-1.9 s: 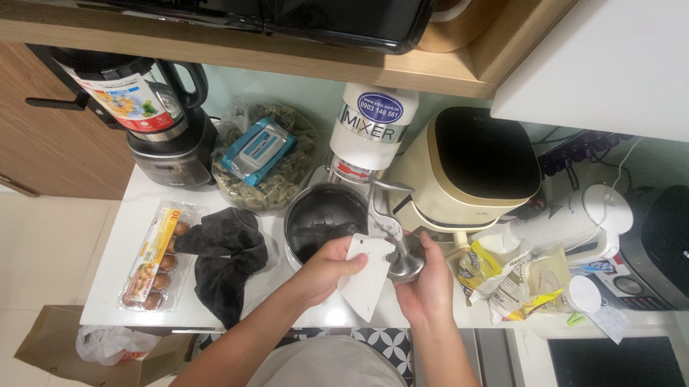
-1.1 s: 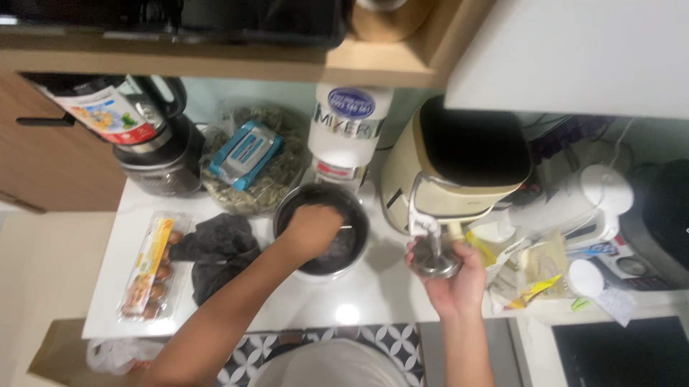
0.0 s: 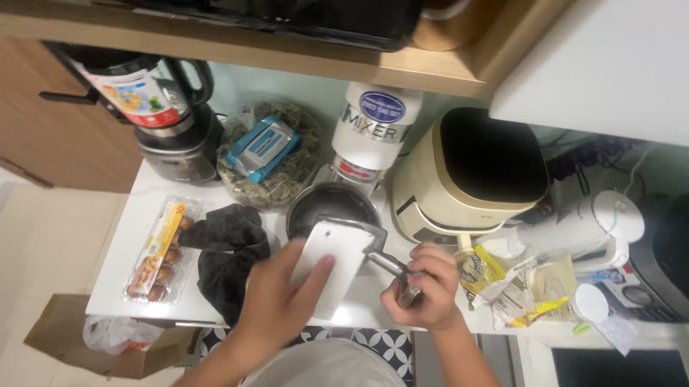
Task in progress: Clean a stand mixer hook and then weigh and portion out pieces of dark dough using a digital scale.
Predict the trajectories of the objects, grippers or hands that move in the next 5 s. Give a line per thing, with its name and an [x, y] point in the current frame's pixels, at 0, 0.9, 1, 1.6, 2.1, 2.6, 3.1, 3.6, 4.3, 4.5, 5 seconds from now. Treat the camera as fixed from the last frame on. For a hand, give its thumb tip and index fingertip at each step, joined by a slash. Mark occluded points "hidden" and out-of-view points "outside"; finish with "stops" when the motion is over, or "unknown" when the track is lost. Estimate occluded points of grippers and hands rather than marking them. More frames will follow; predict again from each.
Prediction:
metal dough hook: [379, 256] [461, 262] [458, 269] [430, 264] [429, 267] [449, 237] [452, 231] [436, 241] [367, 281] [375, 278] [426, 268]
white plastic dough scraper: [332, 267] [341, 211] [333, 220] [378, 256] [384, 300] [339, 237] [375, 234] [383, 263] [452, 267] [455, 275] [402, 237]
left hand: [328, 264]/[319, 258] [338, 216]/[333, 218] [336, 215]/[336, 216] [380, 247]/[358, 248] [386, 288]/[395, 290] [332, 241]/[325, 239] [363, 235]/[343, 236] [380, 257]/[375, 255] [429, 254]/[435, 245] [435, 256]/[443, 252] [403, 235]/[413, 223]
right hand: [398, 275]/[417, 275] [487, 291]/[506, 268] [484, 295]/[502, 268] [449, 290]/[445, 272] [434, 289]/[459, 269] [475, 261]/[487, 229] [466, 258]/[498, 225] [433, 277]/[465, 231] [417, 291]/[416, 235] [427, 290]/[417, 233] [441, 297]/[438, 241]

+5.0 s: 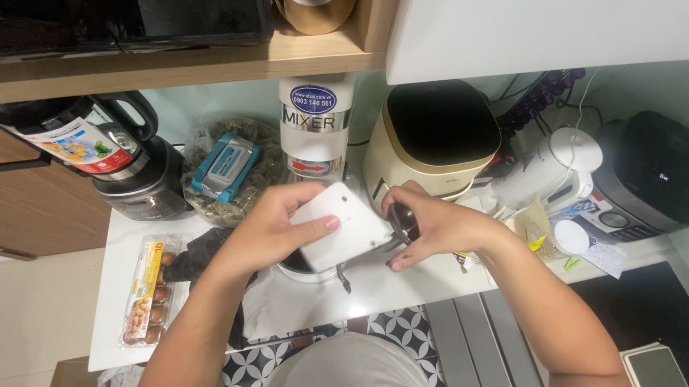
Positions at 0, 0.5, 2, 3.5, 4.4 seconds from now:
metal dough hook: [377, 249] [381, 236] [400, 230] [390, 235] [456, 125]
white plastic dough scraper: [339, 227] [358, 282] [288, 228] [297, 217] [214, 295]
left hand: [338, 225]/[347, 211] [347, 266]/[355, 260] [286, 226]/[280, 223] [296, 220]/[287, 221] [206, 292]/[207, 287]
right hand: [395, 272]/[384, 221] [396, 278]/[388, 217] [421, 258]/[437, 223] [410, 261]/[426, 232] [467, 147]/[494, 120]

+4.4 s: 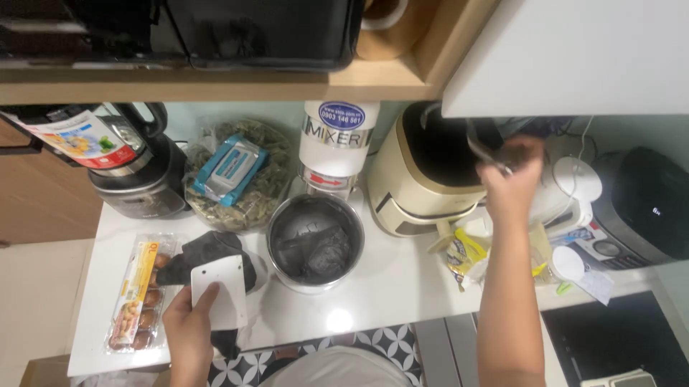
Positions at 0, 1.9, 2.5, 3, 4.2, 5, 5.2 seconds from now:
white plastic dough scraper: [221, 291] [475, 337] [482, 333] [508, 343] [628, 343] stops
left hand: [214, 287]/[215, 283] [494, 343]/[493, 334] [495, 333]/[495, 333] [529, 348]/[523, 340] outside outside [665, 375]/[654, 340]
right hand: [485, 167]/[514, 144] outside outside outside outside outside outside

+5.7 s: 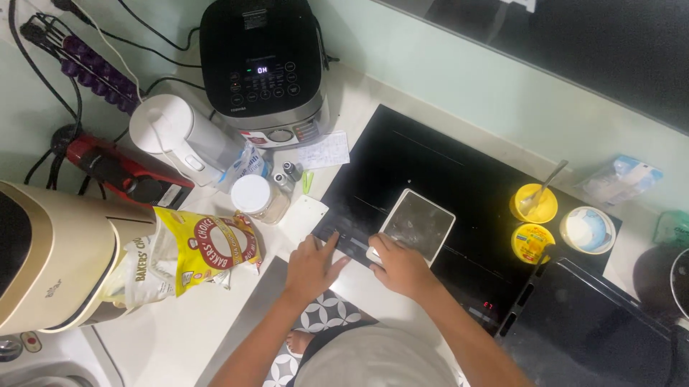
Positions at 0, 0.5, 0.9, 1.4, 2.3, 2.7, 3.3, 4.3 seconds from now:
digital kitchen scale: [412, 230] [412, 230] [412, 230] [412, 230] [412, 230] [412, 230] [412, 230] [435, 255]
left hand: [346, 261]/[335, 233] [348, 257]/[335, 229] [349, 253]/[337, 223] [351, 254]/[339, 224] [353, 263]/[340, 242] [357, 270]/[354, 255] [371, 263]/[367, 247] [409, 255]/[400, 252]
right hand: [373, 267]/[373, 245] [420, 256]/[421, 237] [493, 293]/[493, 277] [463, 337]/[465, 320] [457, 326]/[458, 309] [456, 324]/[457, 304] [430, 316]/[427, 283] [430, 283]/[437, 261]

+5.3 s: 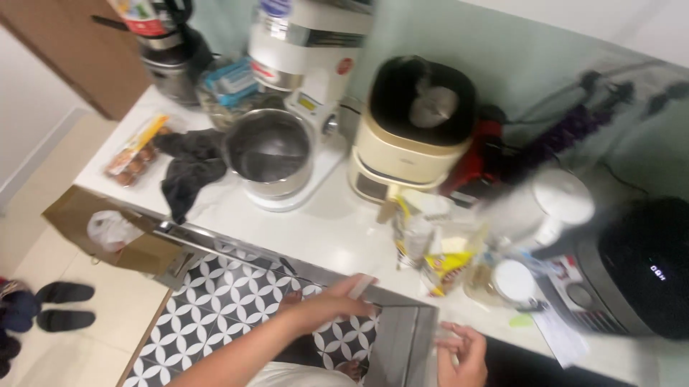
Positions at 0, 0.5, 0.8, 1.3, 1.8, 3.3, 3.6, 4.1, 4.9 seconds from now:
white plastic dough scraper: [361, 286] [163, 159] [215, 171] [289, 188] [351, 203] stops
yellow Bakers' Choice flour bag: [452, 256] [452, 256] [452, 256] [452, 256] [465, 256] outside outside outside outside
white and yellow flour bag: [415, 228] [415, 228] [415, 228] [415, 228] [431, 218] outside stops
clear jar with white lid: [504, 282] [504, 282] [504, 282] [504, 282] [504, 282] [518, 281] [535, 329] outside outside
blue and white milk pouch: [532, 262] [532, 262] [532, 262] [532, 262] [532, 262] [532, 262] [532, 262] [532, 262] [529, 277]
left hand: [367, 306]/[374, 280] [158, 150]/[162, 144] unknown
right hand: [445, 343]/[459, 332] [297, 197]/[298, 184] [282, 177]/[288, 167] [421, 235]/[457, 234] [486, 274]/[491, 279] outside outside outside [518, 299]/[539, 289]

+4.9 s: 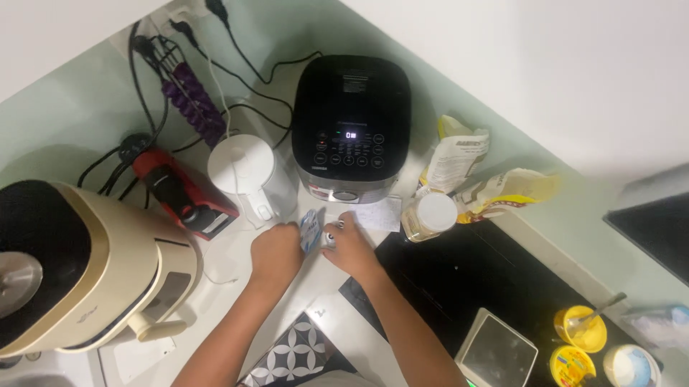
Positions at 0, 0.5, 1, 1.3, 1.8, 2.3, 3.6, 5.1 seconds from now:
white plastic dough scraper: [142, 354] [142, 354] [142, 354] [142, 354] [142, 354] [142, 354] hidden outside
blue and white milk pouch: [310, 229] [372, 249] [491, 219] [481, 224] [481, 224] [481, 224] [481, 224] hidden
pair of small bottles: [334, 231] [430, 265] hidden hidden hidden hidden hidden hidden
green bag clip: [351, 236] [351, 236] [351, 236] [351, 236] [358, 216] [375, 198] stops
white electric kettle: [252, 177] [252, 177] [252, 177] [252, 177] [252, 177] [252, 177] [248, 185] [15, 278]
white charging cable: [226, 118] [226, 118] [226, 118] [226, 118] [226, 118] [226, 118] [176, 207] hidden
left hand: [293, 246]/[292, 241] [351, 269]/[355, 261] [483, 252]/[486, 246] [379, 283]/[380, 275] [361, 239]/[356, 232] [227, 332]/[225, 329] [84, 145]/[87, 147] outside
right hand: [323, 253]/[325, 227] [425, 266]/[434, 257] [501, 209]/[510, 199] [518, 205]/[524, 187] [469, 238]/[468, 235] [346, 233]/[347, 220] [269, 234]/[283, 215] outside

